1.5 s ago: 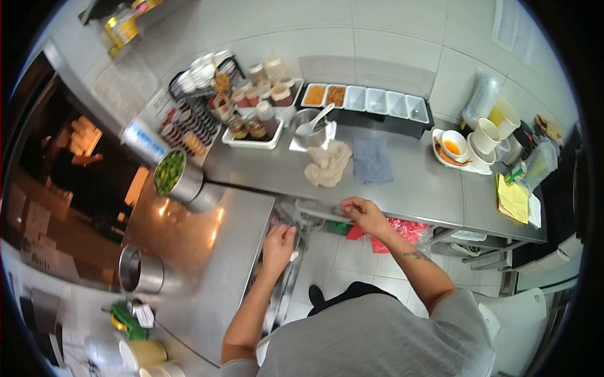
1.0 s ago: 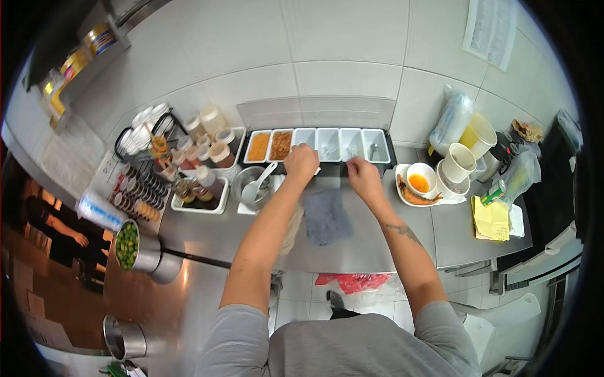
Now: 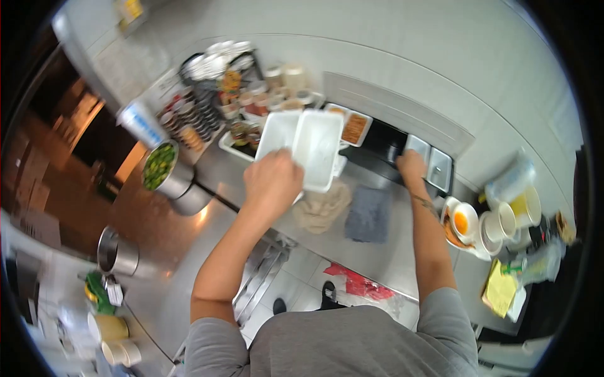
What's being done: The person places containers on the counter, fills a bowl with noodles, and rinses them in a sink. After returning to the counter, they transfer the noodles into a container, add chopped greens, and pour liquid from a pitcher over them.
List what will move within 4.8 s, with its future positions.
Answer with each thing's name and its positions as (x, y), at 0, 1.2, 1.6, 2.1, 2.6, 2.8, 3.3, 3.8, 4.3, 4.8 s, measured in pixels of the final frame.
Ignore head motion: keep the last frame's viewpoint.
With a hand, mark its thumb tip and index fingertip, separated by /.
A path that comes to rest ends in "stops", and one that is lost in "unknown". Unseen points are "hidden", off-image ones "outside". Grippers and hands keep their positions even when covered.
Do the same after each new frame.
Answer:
white rectangular plastic tray: (277, 138) (132, 291) stops
white rectangular plastic tray: (317, 149) (147, 282) (145, 287) stops
white rectangular plastic tray: (416, 151) (176, 279) (167, 286) stops
small translucent plastic spoon: hidden hidden (129, 276) (267, 226) hidden hidden hidden hidden hidden hidden
crumpled white tissue: (298, 197) (186, 296) (177, 299) hidden hidden hidden hidden hidden (126, 358) (126, 358)
left hand: (292, 166)/(283, 167) (160, 294)/(156, 294) (134, 289)/(132, 284) (203, 288)/(198, 271) (193, 293)/(193, 285) (91, 315)/(88, 305) unknown
right hand: (403, 158)/(407, 159) (174, 289)/(174, 285) (160, 282)/(156, 276) (269, 214)/(265, 216) (446, 162)/(463, 160) (440, 93)/(433, 69) unknown

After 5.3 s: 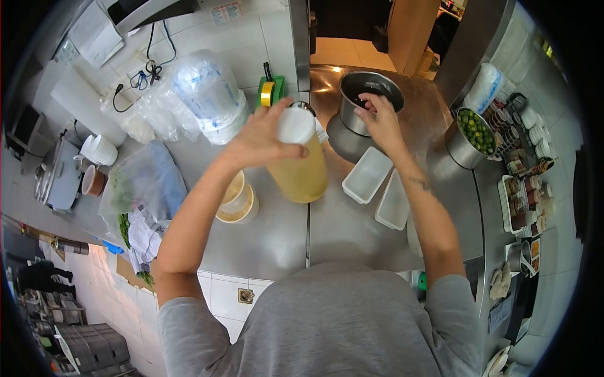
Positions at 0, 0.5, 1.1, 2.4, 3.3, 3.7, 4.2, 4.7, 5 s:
white rectangular plastic tray: (414, 236) (414, 236) (414, 236) (414, 236) (452, 216) (463, 219) (463, 219) (463, 219) (451, 229)
tall yellow plastic tub: (298, 162) (385, 197) (467, 221) (475, 191) (474, 182) stops
round white lid: (292, 127) (378, 180) (422, 181) (310, 203) stops
white paper cup: (233, 189) (233, 189) (233, 189) (229, 182) (445, 223) (433, 238) (429, 245) (489, 252) (493, 246)
clear round plastic lid: (230, 186) (230, 186) (230, 186) (223, 179) (422, 215) (420, 234) (336, 164) (298, 163) (298, 163)
small metal spoon: hidden hidden hidden hidden hidden hidden hidden (487, 197) (443, 239)
left hand: (300, 155)/(288, 101) (369, 231)/(399, 135) (430, 145)/(431, 153) (243, 199)/(217, 160) (435, 244)/(447, 193) (438, 261)/(446, 214) (334, 158)/(339, 161) (424, 207)/(439, 204) (430, 236)/(440, 235)
right hand: (358, 110)/(360, 98) (412, 188)/(384, 173) (490, 240)/(483, 215) (479, 205)/(476, 199) (452, 239)/(467, 212) (444, 225)/(423, 216) (443, 228)/(423, 220) (503, 239)/(490, 227) (508, 230)/(496, 228)

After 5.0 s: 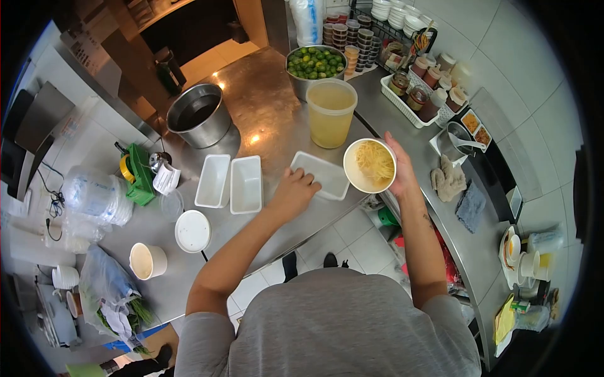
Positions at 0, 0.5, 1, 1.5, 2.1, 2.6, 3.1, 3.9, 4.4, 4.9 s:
white rectangular plastic tray: (320, 175) (302, 190) stops
white paper cup: (370, 165) (327, 166) (328, 162) (328, 163) (328, 159) (252, 168) (128, 227) stops
white paper cup: (147, 261) (147, 261) (147, 261) (147, 261) (147, 261) (147, 261) (147, 261) (211, 250) (268, 242) (310, 194)
clear round plastic lid: (141, 261) (141, 261) (141, 261) (141, 261) (141, 261) (141, 261) (141, 261) (201, 252) (157, 250) (156, 256)
left hand: (304, 195)/(314, 187) (331, 184)/(331, 162) (306, 194)/(315, 174) (322, 181)/(329, 170) (303, 194)/(313, 184) (249, 214)/(248, 203) (142, 236)/(128, 226) (219, 267)/(191, 229) (145, 251)/(144, 245) (203, 186)/(198, 179)
right hand: (389, 133)/(371, 141) (332, 136)/(324, 145) (332, 131)/(325, 138) (340, 130)/(324, 136) (343, 129)/(327, 132) (280, 152)/(257, 156) (189, 261)/(181, 253) (218, 229)/(201, 239) (281, 217)/(259, 222) (324, 180)/(298, 185)

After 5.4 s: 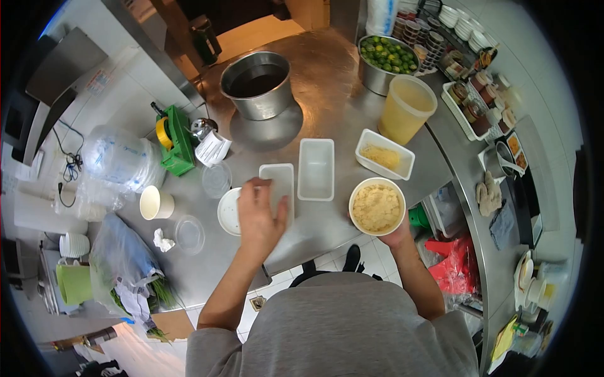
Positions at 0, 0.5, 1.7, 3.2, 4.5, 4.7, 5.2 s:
white rectangular plastic tray: (316, 170) (334, 195) (339, 189) stops
white paper cup: (377, 206) (398, 219) (491, 295) (496, 269) (490, 299) (493, 292) (493, 290)
small metal spoon: hidden hidden hidden (534, 222) (504, 245) stops
left hand: (286, 198)/(273, 178) (335, 228)/(334, 219) (540, 237)/(539, 235) (542, 212)/(541, 210) (522, 228)/(521, 225) (535, 232)/(535, 229) (533, 235)/(533, 231)
right hand: (396, 190)/(372, 186) (417, 211)/(400, 199) (501, 297)/(500, 285) (505, 271)/(503, 257) (500, 301)/(499, 287) (504, 293)/(501, 278) (504, 289)/(499, 273)

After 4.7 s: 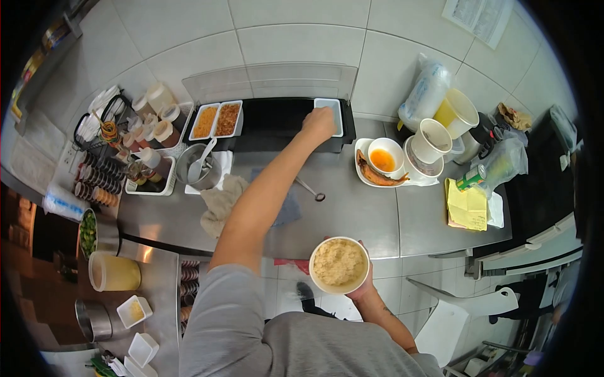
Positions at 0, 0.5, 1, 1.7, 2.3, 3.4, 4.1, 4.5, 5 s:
white paper cup: (340, 266) (336, 265) (309, 259) (270, 239) (269, 236) (279, 237) (290, 251) (297, 248) (247, 252)
small metal spoon: (312, 191) (312, 191) (312, 191) (312, 191) (312, 191) (312, 191) (312, 191) (315, 193) (213, 185)
small translucent plastic spoon: hidden hidden hidden (280, 138) (269, 164) (269, 164) (269, 164) (269, 164) hidden
small white plastic spoon: hidden hidden hidden (284, 129) (220, 123) (213, 115) (179, 103) (199, 113) hidden
left hand: (327, 126)/(327, 121) (338, 125)/(336, 121) (333, 119)/(333, 112) (268, 127)/(274, 130) (201, 105)/(205, 104) (204, 120)/(204, 116) (204, 111)/(208, 105) (302, 181)/(307, 179) (193, 207)/(193, 201)
right hand: (361, 242)/(331, 242) (353, 241)/(321, 242) (329, 237)/(299, 235) (289, 216)/(262, 214) (289, 214)/(263, 211) (298, 217)/(272, 212) (313, 231)/(288, 225) (319, 233)/(295, 226) (256, 235)/(234, 238)

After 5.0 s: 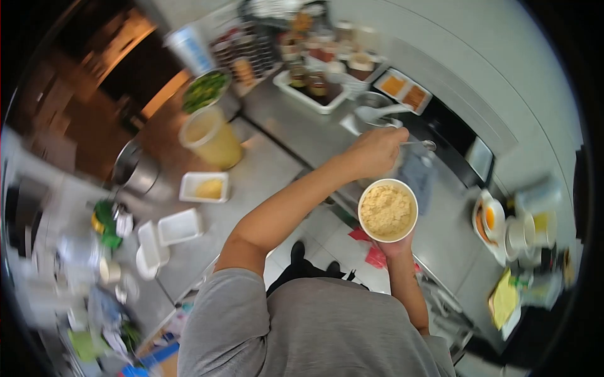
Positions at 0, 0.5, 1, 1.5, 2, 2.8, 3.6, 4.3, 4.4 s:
white paper cup: (388, 210) (191, 195) (159, 205) stops
small metal spoon: (421, 143) (251, 198) (147, 235) (150, 208) (158, 212) hidden (157, 224) stops
left hand: (396, 145)/(400, 141) (143, 230)/(144, 221) (133, 254)/(134, 242) (145, 233)/(139, 216) (153, 241)/(145, 223) (151, 234)/(144, 219) (154, 247)/(145, 231) (154, 244)/(150, 230) (150, 237)/(147, 226)
right hand: (405, 203)/(386, 192) (196, 162)/(181, 173) (149, 182)/(150, 188) (145, 185)/(147, 186) (144, 189)/(147, 188) (147, 196)/(148, 192) (146, 197)/(143, 192) (147, 192)/(147, 188) (148, 189)/(148, 186)

